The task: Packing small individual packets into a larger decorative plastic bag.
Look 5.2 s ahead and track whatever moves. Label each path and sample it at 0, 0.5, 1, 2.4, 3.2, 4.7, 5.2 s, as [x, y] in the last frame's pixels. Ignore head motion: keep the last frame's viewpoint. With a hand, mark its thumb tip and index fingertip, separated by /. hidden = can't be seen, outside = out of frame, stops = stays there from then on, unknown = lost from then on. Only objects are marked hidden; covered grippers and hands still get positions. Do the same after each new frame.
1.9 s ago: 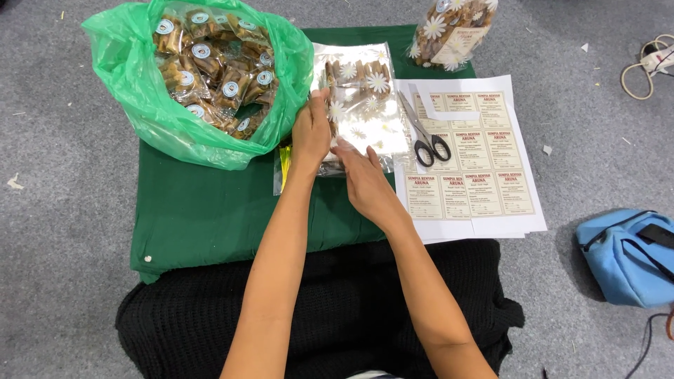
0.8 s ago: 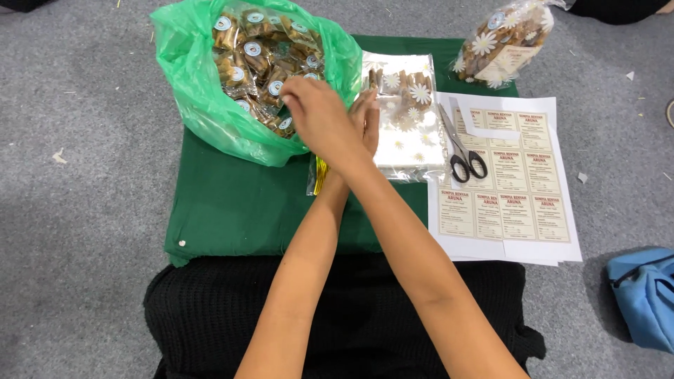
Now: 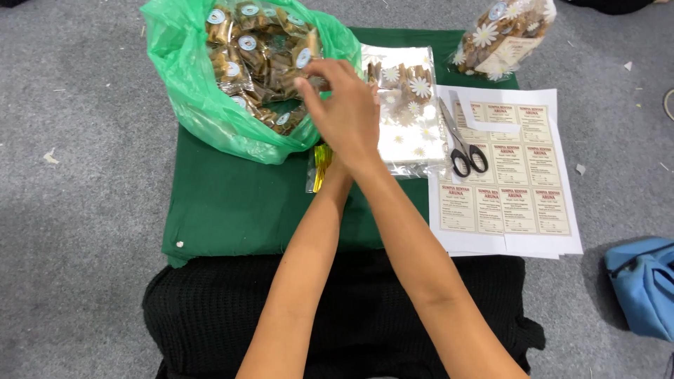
small snack packet with round sticker: [302, 59] [424, 147] [416, 178] [396, 139] [387, 126] hidden hidden
left hand: [379, 103]/[383, 92] [391, 115]/[387, 86] [391, 112]/[389, 87] [371, 101]/[385, 86] stops
right hand: [301, 83]/[306, 74] [449, 157]/[439, 160] [441, 191]/[428, 185] [390, 172]/[391, 144] [389, 170]/[385, 147] [382, 165]/[377, 140] [381, 168]/[376, 142]

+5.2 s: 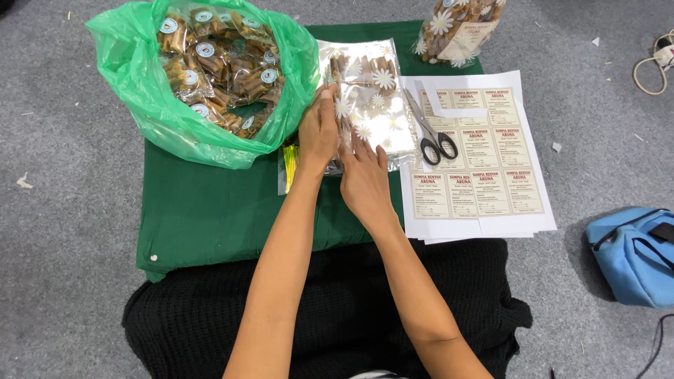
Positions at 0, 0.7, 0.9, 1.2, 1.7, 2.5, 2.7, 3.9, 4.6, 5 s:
small snack packet with round sticker: [252, 123] [252, 123] [252, 123] [252, 123] [252, 123] [252, 123] [252, 123] [252, 123] [251, 121] [267, 114]
left hand: [326, 95]/[337, 85] [330, 95]/[341, 91] [325, 93]/[339, 88] [323, 94]/[339, 88] [326, 95]/[340, 91] [327, 95]/[342, 91] [322, 93]/[341, 89] [324, 92]/[344, 88] [342, 93]/[344, 78] [342, 100]/[344, 83]
right hand: [348, 162]/[340, 136] [350, 158]/[341, 130] [350, 160]/[342, 132] [348, 157]/[339, 128] [346, 156]/[340, 128] [346, 152]/[340, 124] [349, 154]/[342, 124] [358, 157]/[354, 155] [265, 124]/[249, 113] [281, 99]/[271, 95]

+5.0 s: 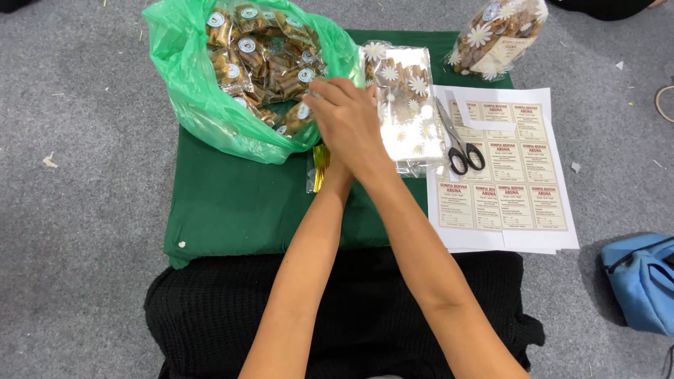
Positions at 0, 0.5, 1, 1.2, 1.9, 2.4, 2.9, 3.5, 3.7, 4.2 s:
clear daisy-print plastic bag: [400, 105] [391, 117] [395, 101] [395, 101] [394, 111] stops
small snack packet with round sticker: [298, 116] [405, 98] [397, 112] [401, 120] [408, 163] [412, 156] [394, 155] [405, 143] [396, 136] [390, 126]
left hand: [367, 107]/[369, 90] [364, 114]/[380, 96] [379, 109]/[381, 106] [384, 115]/[387, 108] [369, 103]/[377, 88] [370, 104]/[376, 88] [370, 106]/[374, 86] [378, 114]/[374, 87] stops
right hand: [312, 101]/[303, 98] [420, 111]/[422, 80] [422, 141]/[445, 93] [422, 131]/[427, 117] [430, 174]/[416, 174] [411, 185]/[407, 171] [386, 191]/[388, 170] [393, 185]/[405, 158] [384, 175]/[393, 149] [378, 169]/[385, 143]

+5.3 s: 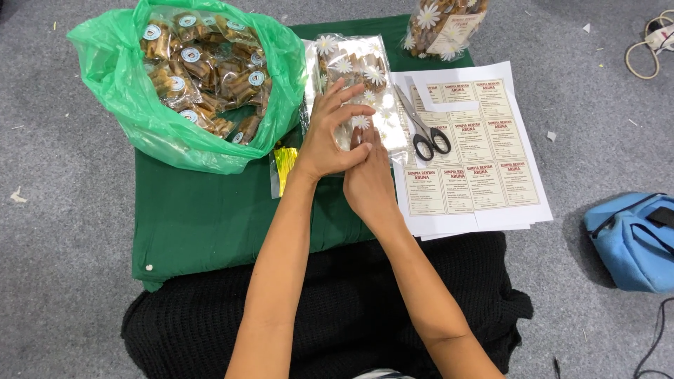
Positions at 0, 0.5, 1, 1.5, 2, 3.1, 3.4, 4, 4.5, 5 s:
left hand: [374, 146]/[375, 114] [320, 97]/[328, 77] [334, 104]/[327, 81] [335, 108]/[329, 85] [331, 108]/[329, 84] [333, 106]/[335, 82] [334, 104]/[335, 82] [331, 105]/[333, 83] [319, 110]/[318, 78] [323, 105]/[324, 81]
right hand: [349, 158]/[355, 126] [346, 155]/[349, 124] [348, 152]/[350, 123] [341, 152]/[338, 113] [347, 146]/[340, 109] [362, 158]/[351, 140] [344, 151]/[341, 146] [245, 99]/[242, 81] [251, 95]/[244, 70] [261, 111]/[248, 97]

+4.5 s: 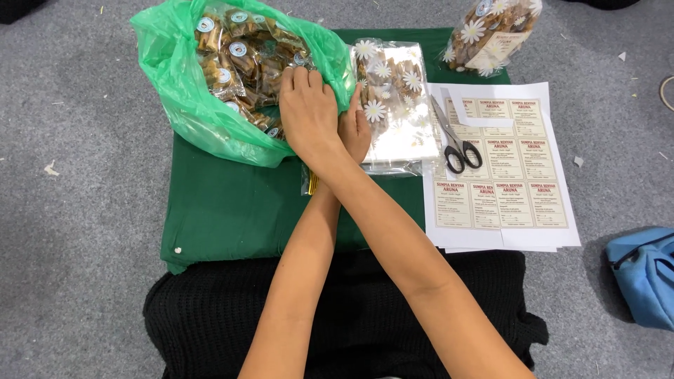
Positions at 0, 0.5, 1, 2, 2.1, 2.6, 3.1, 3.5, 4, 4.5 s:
clear daisy-print plastic bag: [394, 104] [398, 104] [416, 102] [416, 102] [416, 102] [422, 101] [430, 104] stops
small snack packet with round sticker: hidden [287, 104] [395, 97] [434, 108] [441, 119] [445, 143] [431, 155] [431, 152] [424, 156] [423, 141]
left hand: [355, 115]/[359, 84] [363, 110]/[367, 86] [375, 115]/[380, 103] [411, 123]/[414, 96] [407, 120]/[416, 103] [400, 153]/[406, 143] [412, 134]/[418, 132] [411, 132]/[417, 123] [402, 139]/[407, 134] [406, 137]/[408, 136]
right hand: [295, 94]/[292, 69] [308, 110]/[298, 95] [414, 108]/[419, 96] [445, 123]/[451, 109] [452, 130]/[461, 123] [452, 158]/[467, 145] [442, 174]/[445, 162] [439, 171]/[445, 167] [431, 177]/[435, 175] [426, 161]/[420, 162]

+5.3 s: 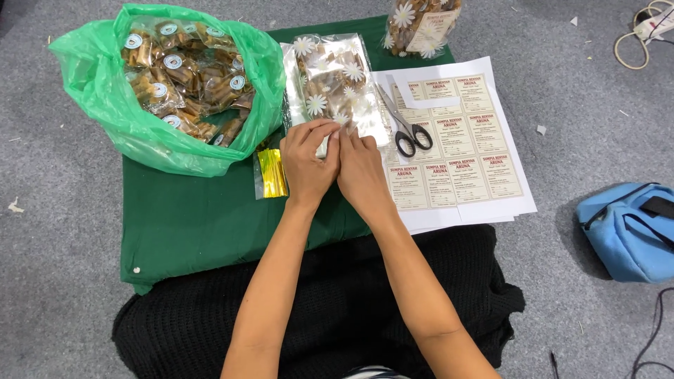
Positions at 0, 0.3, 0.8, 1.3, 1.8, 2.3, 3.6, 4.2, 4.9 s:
left hand: [336, 131]/[342, 127] [335, 133]/[342, 127] [335, 134]/[343, 129] [336, 135]/[344, 130] [337, 136]/[345, 131] [306, 130]/[314, 107] [337, 129]/[340, 129] [340, 129]/[341, 128] [317, 116]/[312, 97]
right hand: [343, 161]/[337, 130] [343, 168]/[334, 133] [337, 162]/[332, 125] [341, 171]/[337, 137] [341, 160]/[337, 127] [353, 155]/[342, 130] [343, 155]/[345, 114] [350, 151]/[348, 120] [344, 140]/[339, 113]

